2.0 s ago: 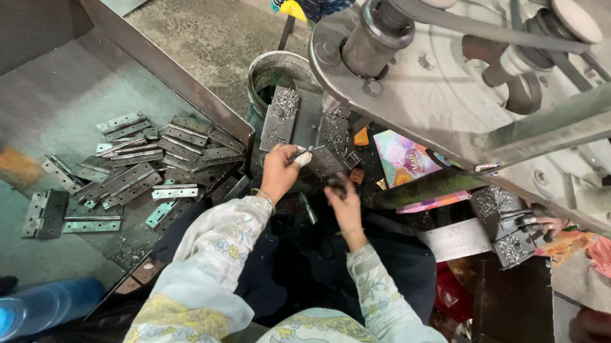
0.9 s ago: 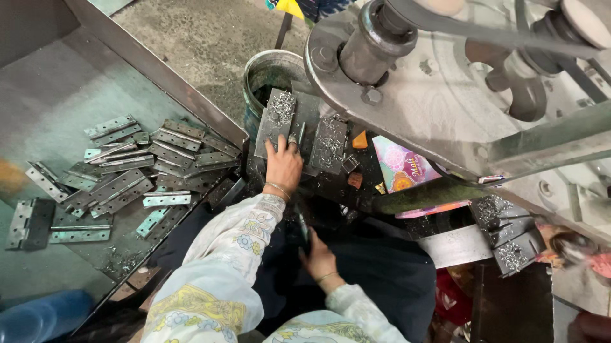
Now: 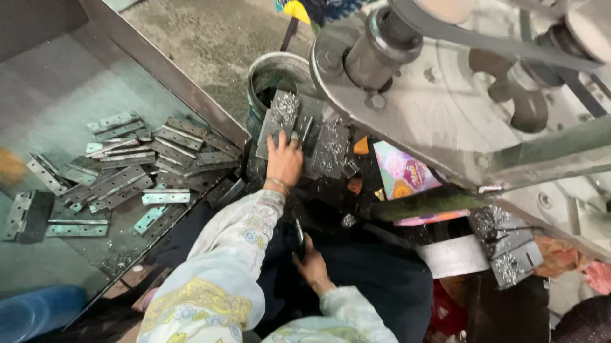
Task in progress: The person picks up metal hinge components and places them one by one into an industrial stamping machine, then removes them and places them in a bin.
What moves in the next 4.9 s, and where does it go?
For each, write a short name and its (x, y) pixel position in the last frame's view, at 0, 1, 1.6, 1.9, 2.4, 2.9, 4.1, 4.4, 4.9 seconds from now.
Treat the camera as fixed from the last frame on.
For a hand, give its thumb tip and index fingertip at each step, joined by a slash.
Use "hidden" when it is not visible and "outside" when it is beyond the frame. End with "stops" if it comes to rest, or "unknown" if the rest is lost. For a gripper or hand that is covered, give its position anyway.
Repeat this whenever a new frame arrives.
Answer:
steel butt hinge: (305, 131) (310, 120) stops
steel butt hinge: (157, 220) (157, 220) (157, 220) (159, 219) (163, 219) (157, 219) (303, 152) (304, 149) (303, 140)
bent metal lever with black grip: (299, 234) (299, 238) (311, 220) (308, 222) (309, 221) (310, 222) (309, 224) stops
left hand: (297, 157)/(296, 151) (305, 154)/(302, 151) (255, 158)/(251, 148) (168, 215)/(166, 205) (170, 223)/(153, 205) (168, 216)/(141, 195) (296, 194)/(317, 176) (307, 175)/(297, 159) (303, 165)/(295, 160)
right hand: (293, 252)/(306, 230) (293, 258)/(305, 236) (311, 245)/(320, 226) (307, 246)/(316, 225) (308, 245)/(317, 225) (308, 245)/(317, 226) (306, 249)/(317, 225) stops

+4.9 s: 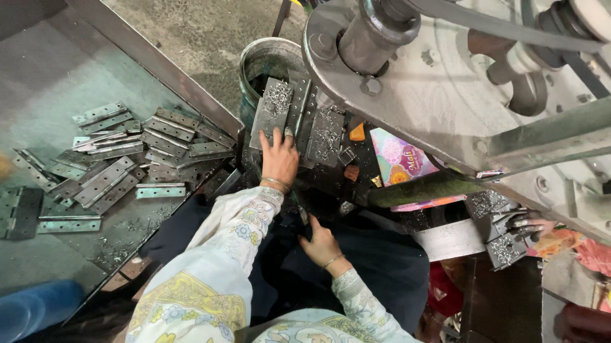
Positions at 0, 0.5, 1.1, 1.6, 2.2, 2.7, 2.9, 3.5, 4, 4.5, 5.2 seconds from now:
steel butt hinge: (298, 128) (299, 127) (300, 120) (303, 116) (307, 106) (294, 119) (295, 145) (302, 163) (312, 151) (297, 131) (296, 130)
bent metal lever with black grip: (303, 215) (298, 224) (296, 226) (296, 227) (295, 224) (298, 216) (303, 216) (303, 214) (303, 212) (302, 214) (301, 217)
left hand: (299, 154)/(291, 149) (293, 156)/(290, 151) (293, 148)/(290, 141) (294, 146)/(292, 141) (301, 137)/(297, 131) (291, 153)/(283, 148) (289, 180)/(281, 174) (288, 173)/(295, 159) (278, 146)/(277, 130) (292, 155)/(289, 151) (292, 156)/(288, 155)
right hand: (301, 238)/(311, 214) (294, 244)/(305, 221) (291, 245)/(303, 222) (290, 244)/(301, 224) (289, 241)/(300, 220) (296, 240)/(306, 217) (299, 237)/(309, 215) (306, 225)/(314, 207) (324, 165)/(331, 154) (304, 228)/(308, 205) (298, 242)/(310, 218)

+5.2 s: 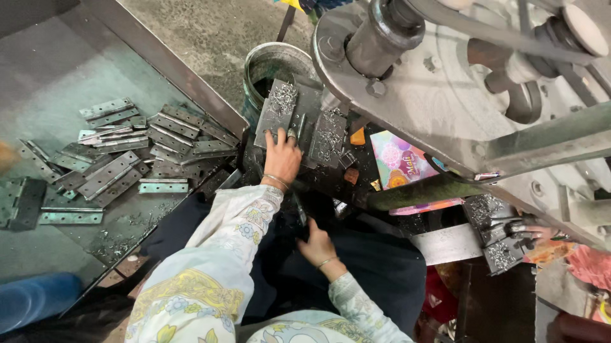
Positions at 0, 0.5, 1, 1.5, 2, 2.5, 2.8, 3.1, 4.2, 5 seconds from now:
steel butt hinge: (301, 129) (305, 128) (303, 117) (302, 117) (306, 112) (308, 101) stops
steel butt hinge: (163, 186) (163, 186) (163, 186) (163, 186) (163, 186) (163, 186) (163, 186) (163, 186) (159, 182) (310, 140)
bent metal lever with black grip: (302, 215) (297, 223) (295, 221) (299, 220) (296, 221) (295, 222) (305, 215) (310, 206) (306, 204) (303, 210)
left hand: (296, 154)/(292, 153) (297, 155)/(294, 151) (297, 143)/(294, 138) (295, 141)/(293, 137) (296, 145)/(295, 138) (304, 132)/(298, 127) (309, 134)/(303, 123) (262, 137)/(255, 127) (157, 200)/(153, 182) (304, 169)/(304, 153)
right hand: (298, 239)/(311, 216) (293, 240)/(303, 222) (292, 242)/(305, 223) (295, 240)/(305, 219) (290, 240)/(300, 221) (289, 238)/(301, 218) (297, 234)/(309, 215) (308, 229)/(316, 210) (303, 228)/(312, 211) (300, 233)/(311, 210)

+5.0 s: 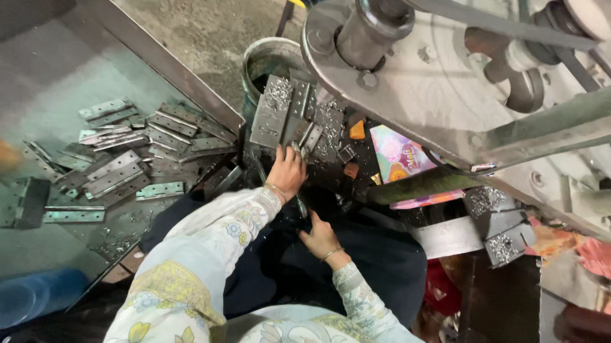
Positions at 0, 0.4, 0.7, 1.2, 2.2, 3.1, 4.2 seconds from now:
steel butt hinge: (306, 138) (294, 131) (297, 131) (296, 118) (296, 112) (292, 111) (293, 107)
bent metal lever with black grip: (303, 209) (302, 209) (304, 206) (303, 208) (298, 220) (299, 214) (294, 220)
left hand: (303, 168)/(302, 151) (294, 160)/(290, 151) (295, 154)/(291, 151) (296, 148)/(293, 146) (296, 150)/(290, 145) (303, 152)/(294, 147) (305, 149)/(296, 146)
right hand: (300, 232)/(310, 208) (297, 230)/(307, 208) (300, 231)/(312, 207) (302, 235)/(313, 220) (290, 240)/(301, 217) stops

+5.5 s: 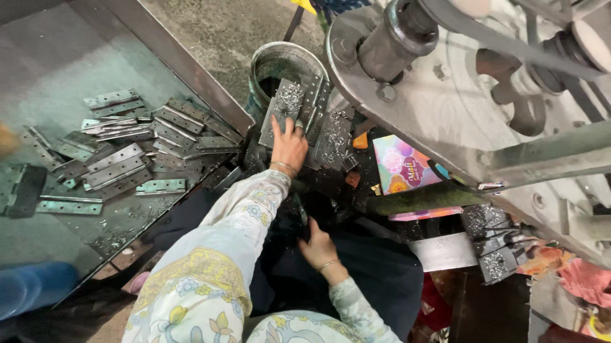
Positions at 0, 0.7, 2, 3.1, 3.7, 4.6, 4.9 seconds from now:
steel butt hinge: (311, 115) (311, 110) (311, 125) (318, 157) (307, 140) (309, 125) (309, 121)
bent metal lever with black grip: (303, 216) (296, 218) (310, 209) (310, 204) (310, 204) (296, 221) (300, 212)
left hand: (301, 144)/(298, 140) (300, 139)/(298, 133) (301, 156)/(296, 151) (299, 157)/(301, 150) (303, 140)/(296, 127) (301, 149)/(297, 141) (299, 148)/(296, 144)
right hand: (298, 236)/(311, 212) (292, 236)/(303, 215) (305, 231)/(317, 208) (317, 202)/(327, 183) (313, 167)/(314, 148) (291, 237)/(302, 217) (296, 239)/(308, 215)

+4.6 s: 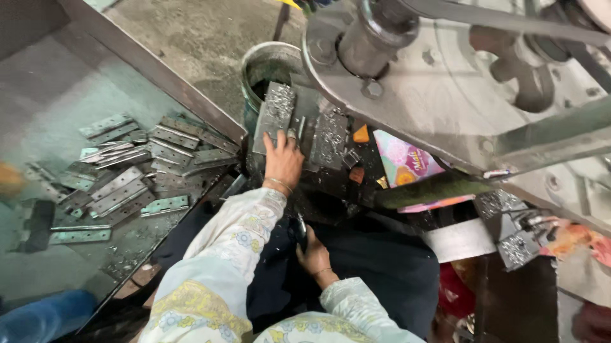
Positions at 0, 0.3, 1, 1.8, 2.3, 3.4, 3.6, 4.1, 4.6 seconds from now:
steel butt hinge: (301, 130) (301, 125) (300, 119) (296, 108) stops
steel butt hinge: (165, 206) (165, 206) (165, 206) (165, 206) (165, 206) (165, 206) (167, 202) (171, 194) (150, 205)
bent metal lever with black grip: (302, 225) (305, 217) (302, 223) (300, 218) (297, 223) (304, 213) (305, 205) (305, 204) (303, 198)
left hand: (296, 154)/(292, 146) (294, 153)/(291, 149) (295, 148)/(292, 143) (291, 143)/(288, 138) (295, 135)/(288, 129) (257, 137)/(249, 126) (169, 165)/(159, 151) (168, 201)/(171, 190) (155, 217)/(146, 200)
right hand: (298, 242)/(308, 221) (303, 244)/(313, 218) (298, 245)/(309, 220) (298, 243)/(308, 219) (294, 245)/(305, 222) (302, 237)/(310, 216) (304, 228)/(311, 210) (304, 228)/(313, 208) (303, 224)/(311, 203)

